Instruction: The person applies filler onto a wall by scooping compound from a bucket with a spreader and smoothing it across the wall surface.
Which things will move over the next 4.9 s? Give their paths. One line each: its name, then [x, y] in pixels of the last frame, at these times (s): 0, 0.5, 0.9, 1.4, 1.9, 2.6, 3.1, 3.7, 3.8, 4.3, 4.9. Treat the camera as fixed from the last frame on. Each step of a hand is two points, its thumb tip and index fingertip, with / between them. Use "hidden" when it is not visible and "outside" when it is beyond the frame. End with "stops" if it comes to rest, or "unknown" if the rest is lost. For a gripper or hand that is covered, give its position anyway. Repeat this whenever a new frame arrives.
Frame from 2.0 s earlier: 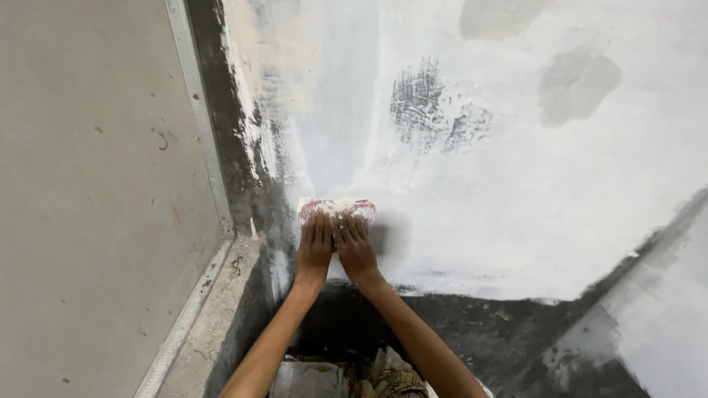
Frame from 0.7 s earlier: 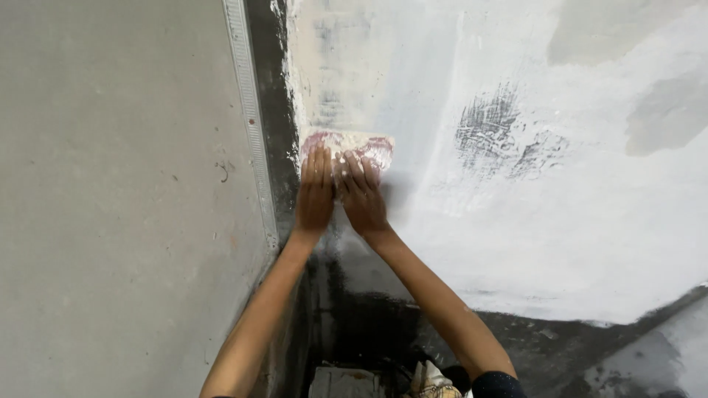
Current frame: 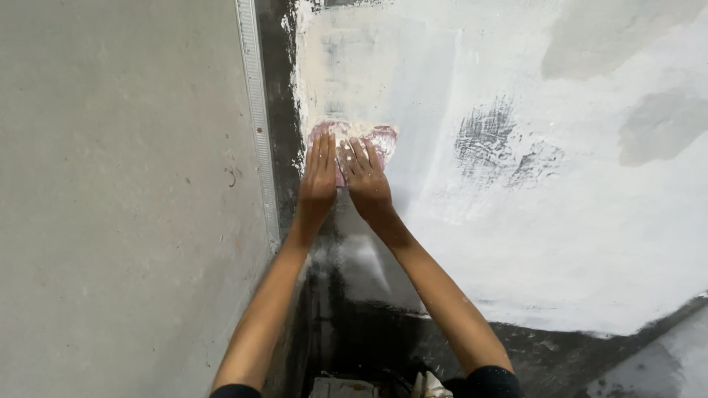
pink plastic filler spreader: [351, 145] [348, 159] [348, 198] [345, 170] [342, 157] [328, 182] [336, 137] [339, 152] [347, 132] [339, 190] [336, 179]
left hand: [316, 168]/[330, 137] [323, 179]/[323, 152] [327, 224]/[334, 193] [321, 186]/[323, 161] [316, 175]/[322, 145] [313, 191]/[306, 171] [318, 156]/[310, 126] [325, 175]/[317, 144] [325, 164]/[324, 131] [318, 208]/[317, 181] [325, 199]/[319, 171]
right hand: [352, 171]/[342, 150] [344, 187]/[336, 166] [349, 227]/[340, 200] [340, 192]/[337, 174] [342, 180]/[334, 165] [328, 201]/[317, 182] [340, 163]/[331, 147] [336, 179]/[333, 160] [345, 157]/[338, 136] [345, 216]/[327, 196] [340, 205]/[327, 186]

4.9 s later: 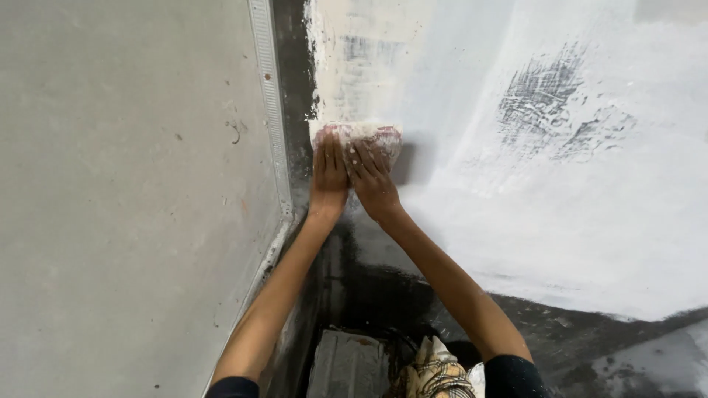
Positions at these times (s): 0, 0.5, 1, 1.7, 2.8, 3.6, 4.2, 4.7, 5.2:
pink plastic filler spreader: [355, 146] [354, 114] [362, 81] [346, 94] [352, 173] [353, 148] [368, 128] [372, 30] [369, 131]
left hand: [343, 168]/[337, 138] [339, 137]/[332, 99] [326, 104]/[343, 64] [325, 113]/[330, 79] [336, 189]/[336, 162] [343, 163]/[341, 133] [352, 145]/[348, 112] [346, 66]/[353, 9] [351, 154]/[352, 115]
right hand: [358, 175]/[346, 154] [358, 143]/[350, 126] [370, 117]/[355, 98] [356, 123]/[342, 103] [357, 195]/[347, 182] [355, 166]/[350, 146] [364, 157]/[361, 133] [383, 77]/[371, 41] [371, 160]/[365, 134]

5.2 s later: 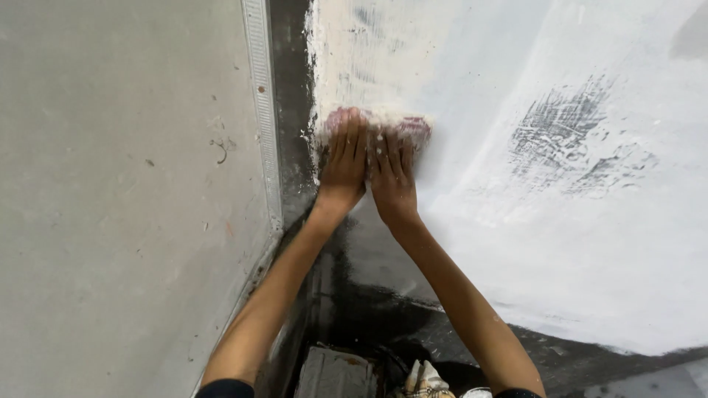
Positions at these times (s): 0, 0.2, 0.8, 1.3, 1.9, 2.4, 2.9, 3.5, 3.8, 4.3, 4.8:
pink plastic filler spreader: [376, 134] [369, 166] [375, 80] [373, 167] [357, 195] [369, 51] [371, 153] [384, 41] [366, 165] [373, 263] [381, 306]
left hand: [357, 156]/[361, 118] [347, 201]/[357, 162] [343, 109]/[359, 64] [347, 184]/[360, 158] [332, 207]/[344, 178] [330, 90]/[356, 24] [349, 176]/[362, 139] [333, 81]/[365, 25] [353, 181]/[355, 154] [363, 279]/[363, 254] [370, 322]/[373, 298]
right hand: [377, 163]/[372, 137] [374, 200]/[366, 178] [382, 114]/[372, 85] [380, 193]/[367, 175] [364, 220]/[357, 205] [385, 83]/[373, 49] [379, 181]/[371, 160] [408, 78]/[387, 46] [378, 190]/[366, 170] [374, 290]/[373, 267] [384, 331]/[382, 307]

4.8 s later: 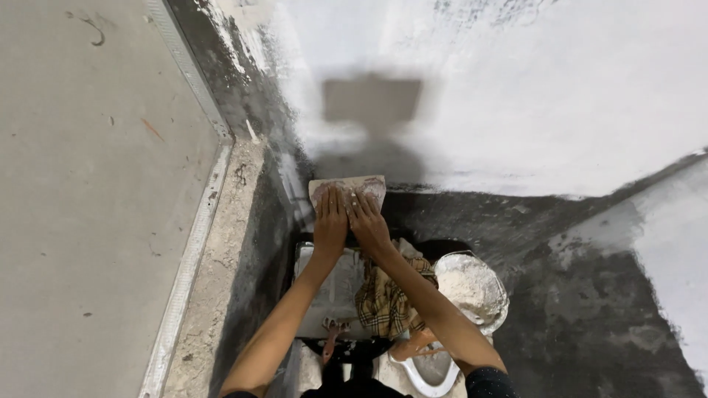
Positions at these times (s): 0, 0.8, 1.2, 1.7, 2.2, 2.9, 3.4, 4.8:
pink plastic filler spreader: [347, 195] [374, 258] [429, 342] outside outside outside outside [533, 366]
left hand: [339, 212]/[338, 189] [368, 276]/[367, 253] [418, 361]/[414, 335] outside outside outside outside [521, 389]/[516, 373]
right hand: [354, 217]/[348, 195] [382, 277]/[377, 258] [440, 366]/[434, 349] outside outside outside outside [545, 381]/[542, 383]

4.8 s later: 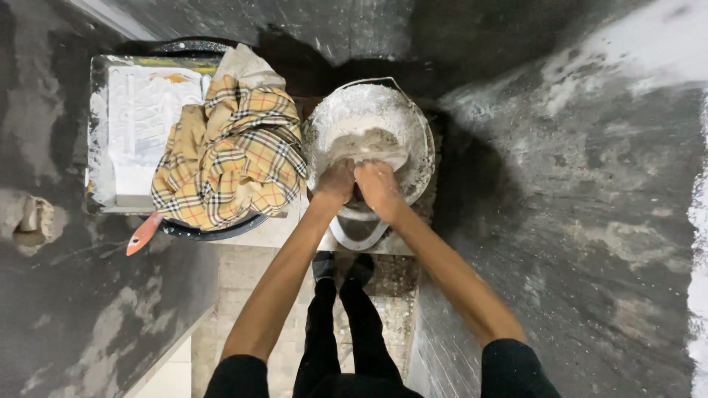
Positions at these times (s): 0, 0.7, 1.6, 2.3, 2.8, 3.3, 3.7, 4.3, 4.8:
pink plastic filler spreader: [366, 161] [368, 180] [364, 182] [354, 172] [347, 177] [352, 181] [352, 174] [350, 174] [354, 170]
left hand: [346, 184]/[351, 169] [355, 176]/[353, 177] [358, 198]/[352, 185] [365, 189]/[357, 180] [369, 198]/[365, 196] [363, 206]/[360, 192] [356, 201]/[358, 196] [335, 199]/[314, 155] [334, 200]/[312, 155]
right hand: [364, 177]/[364, 179] [366, 187]/[372, 195] [378, 186]/[381, 191] [376, 177]/[380, 183] [372, 187]/[374, 180] [373, 190]/[371, 184] [380, 186]/[381, 184] [376, 190]/[374, 180] [381, 177]/[381, 177]

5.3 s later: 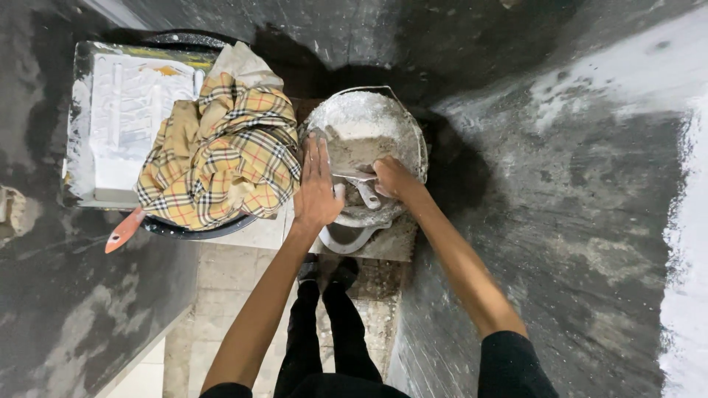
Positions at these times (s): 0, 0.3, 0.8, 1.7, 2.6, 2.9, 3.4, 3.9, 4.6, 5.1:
pink plastic filler spreader: [353, 161] [352, 163] [350, 173] [368, 199] [75, 373] outside outside outside outside outside
left hand: [338, 188]/[317, 138] [338, 188]/[319, 140] [340, 196]/[316, 147] [352, 221]/[360, 190] [119, 383]/[64, 379] outside outside outside outside outside
right hand: [377, 186]/[378, 172] [373, 184]/[375, 176] [370, 193]/[377, 188] [397, 228]/[389, 202] [134, 348]/[89, 357] [81, 379]/[40, 393] [41, 369]/outside outside outside outside

